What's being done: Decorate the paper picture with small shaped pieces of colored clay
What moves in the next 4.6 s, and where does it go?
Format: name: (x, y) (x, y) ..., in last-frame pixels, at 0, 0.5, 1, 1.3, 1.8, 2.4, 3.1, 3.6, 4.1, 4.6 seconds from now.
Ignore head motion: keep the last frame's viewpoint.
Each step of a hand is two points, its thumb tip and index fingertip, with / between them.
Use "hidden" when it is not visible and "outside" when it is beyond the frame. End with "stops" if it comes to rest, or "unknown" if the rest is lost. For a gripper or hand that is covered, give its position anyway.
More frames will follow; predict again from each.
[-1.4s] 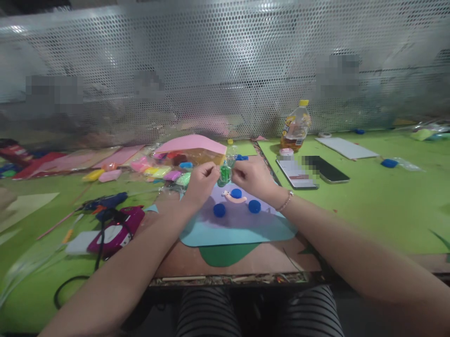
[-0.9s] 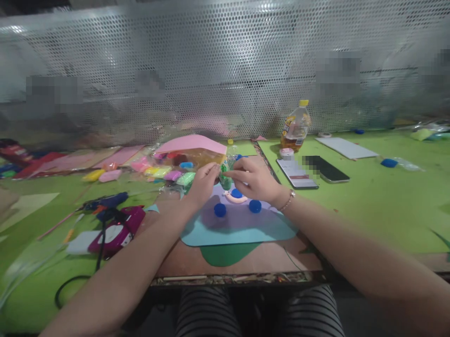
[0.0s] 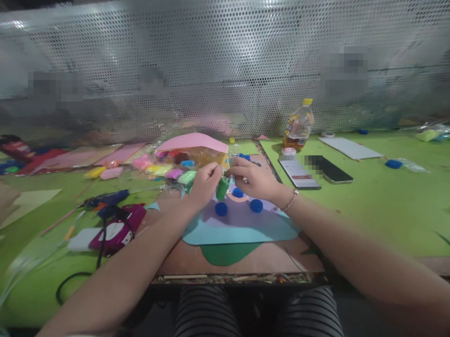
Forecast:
green clay in clear plastic bag: (222, 187) (224, 183) (224, 184) (223, 174) (226, 173) (222, 170) (224, 176) (222, 178) (224, 178) (224, 173)
left hand: (222, 167)/(214, 179) (221, 170)/(214, 180) (221, 170)/(214, 181) (223, 167)/(221, 172) (235, 181)/(228, 162) (230, 173)/(226, 170) (237, 183)/(231, 172) (237, 183)/(228, 179) (237, 183)/(229, 181) (234, 177)/(228, 175)
right hand: (239, 178)/(226, 180) (238, 175)/(227, 175) (231, 177)/(224, 176) (233, 173)/(222, 171) (233, 167)/(230, 167) (231, 170)/(227, 165) (231, 173)/(232, 176) (228, 174)/(228, 176) (229, 174)/(230, 176) (234, 164)/(237, 167)

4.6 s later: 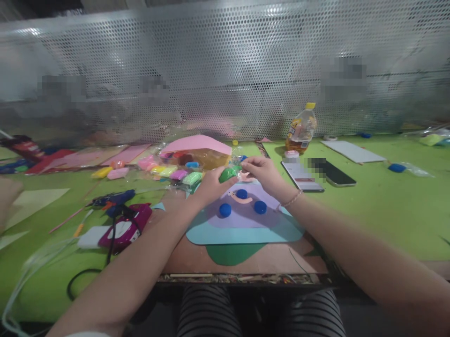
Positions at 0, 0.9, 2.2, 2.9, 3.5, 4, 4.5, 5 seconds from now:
green clay in clear plastic bag: (229, 174) (221, 173) (219, 175) stops
left hand: (239, 178)/(232, 176) (232, 173)/(224, 177) (228, 180)/(216, 179) (228, 180)/(216, 179) stops
right hand: (239, 165)/(241, 168) (245, 159)/(246, 162) (239, 173)/(240, 177) (238, 176)/(241, 177) (241, 173)/(247, 175) (258, 182)/(259, 181) (262, 189)/(259, 186) (265, 193)/(262, 189)

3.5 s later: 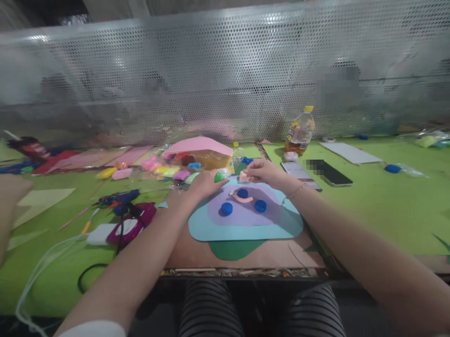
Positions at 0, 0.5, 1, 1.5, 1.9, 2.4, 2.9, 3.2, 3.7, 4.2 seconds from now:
right hand: (242, 173)/(247, 175) (258, 182)/(259, 182) (262, 189)/(258, 186) (265, 193)/(262, 189) (266, 192)/(261, 188) (269, 191)/(262, 191) (273, 188)/(269, 192) (273, 192)/(274, 197) (275, 199)/(277, 204) (283, 200)/(279, 205)

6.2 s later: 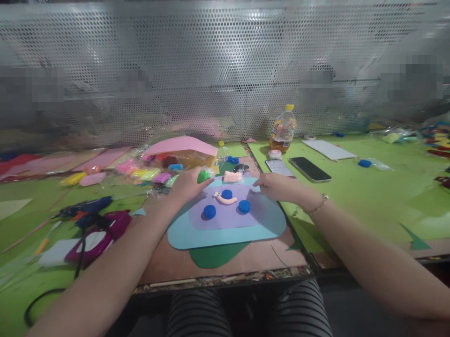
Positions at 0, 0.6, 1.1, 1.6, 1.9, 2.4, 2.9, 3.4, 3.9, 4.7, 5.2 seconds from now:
green clay in clear plastic bag: (204, 175) (227, 193) (226, 194) (229, 196) (227, 193) (222, 189) (202, 174) (225, 193) (227, 192) (227, 194) (202, 175)
left hand: (213, 181)/(203, 178) (238, 203)/(231, 190) (238, 205)/(232, 189) (241, 208)/(230, 195) (239, 205)/(231, 191) (235, 197)/(222, 192) (213, 178)/(202, 176) (238, 203)/(227, 195) (238, 200)/(226, 194) (239, 203)/(228, 195) (212, 178)/(201, 177)
right hand: (261, 187)/(253, 191) (239, 195)/(236, 191) (237, 195)/(232, 190) (237, 192)/(237, 196) (240, 188)/(238, 190) (251, 171)/(252, 176) (253, 165)/(255, 172) (236, 192)/(233, 190) (240, 182)/(242, 187) (235, 190)/(233, 194) (256, 167)/(250, 166)

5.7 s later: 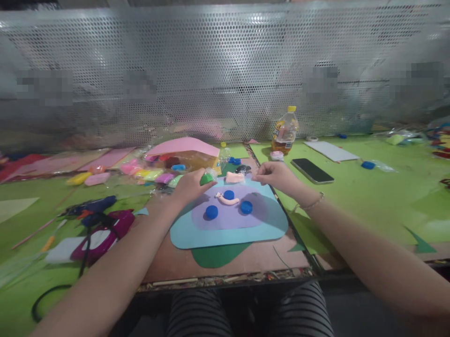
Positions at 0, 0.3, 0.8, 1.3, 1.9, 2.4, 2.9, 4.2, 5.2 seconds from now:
tiny piece of green clay: (252, 176) (251, 175) (251, 174) (252, 175) (253, 177) (253, 179) (253, 180) (258, 189) (257, 191)
right hand: (252, 179)/(258, 180) (252, 179)/(249, 177) (254, 179)/(251, 178) (254, 180)/(252, 176) (255, 180)/(251, 180) (255, 187)/(253, 183) (254, 182)/(252, 183) (258, 194)/(261, 194) (261, 195)/(258, 196)

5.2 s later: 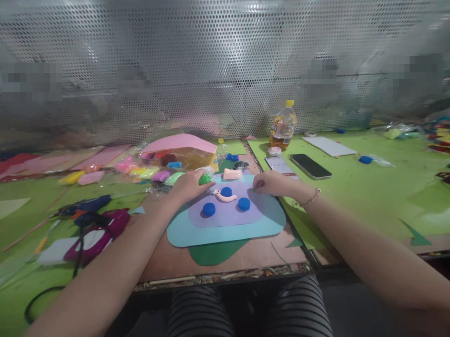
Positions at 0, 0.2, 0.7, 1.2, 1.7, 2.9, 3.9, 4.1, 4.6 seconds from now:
green clay in clear plastic bag: (205, 178) (204, 178) (205, 177) (205, 177) (204, 178) (205, 178) (205, 177) (205, 177) (222, 187)
left hand: (214, 183)/(203, 181) (214, 183)/(203, 181) (215, 183)/(203, 182) (215, 184)/(203, 182) (214, 184)/(203, 181) (215, 184)/(203, 182) (214, 183)/(203, 180) (214, 183)/(203, 180) (230, 195)/(220, 185)
right hand: (258, 192)/(255, 192) (258, 192)/(255, 192) (263, 188)/(255, 191) (267, 189)/(258, 192) (271, 187)/(259, 189) (271, 194)/(257, 199) (271, 191)/(255, 192) (271, 190)/(255, 190) (244, 183)/(236, 185)

